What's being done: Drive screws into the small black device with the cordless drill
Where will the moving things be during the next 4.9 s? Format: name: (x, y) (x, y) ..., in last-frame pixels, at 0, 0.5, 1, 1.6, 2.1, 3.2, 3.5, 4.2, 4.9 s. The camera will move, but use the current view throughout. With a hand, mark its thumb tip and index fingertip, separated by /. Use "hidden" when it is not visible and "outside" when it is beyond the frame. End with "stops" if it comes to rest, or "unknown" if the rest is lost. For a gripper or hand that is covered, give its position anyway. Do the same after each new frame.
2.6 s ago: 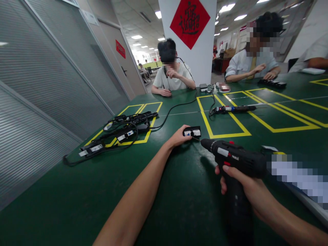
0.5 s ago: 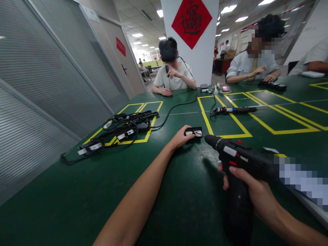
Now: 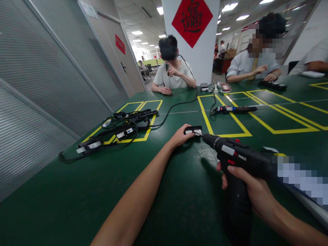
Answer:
black cordless drill: (238, 171) (238, 170) (238, 170) (236, 170) (232, 168) (236, 165) stops
right hand: (230, 165)/(221, 167) (230, 164)/(221, 167) (230, 164)/(221, 166) (226, 163)/(219, 166) (213, 163)/(218, 176) (222, 160)/(219, 166) (223, 159)/(218, 164) (222, 161)/(217, 166) (223, 160)/(218, 163)

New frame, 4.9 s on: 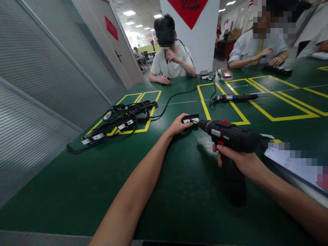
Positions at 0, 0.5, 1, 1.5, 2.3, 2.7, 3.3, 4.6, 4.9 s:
right hand: (218, 147)/(214, 149) (219, 146)/(215, 151) (218, 146)/(215, 151) (218, 147)/(213, 150) (217, 148)/(212, 150) (217, 150)/(214, 151) (217, 149)/(219, 157) (217, 148)/(216, 154) (217, 148)/(215, 152)

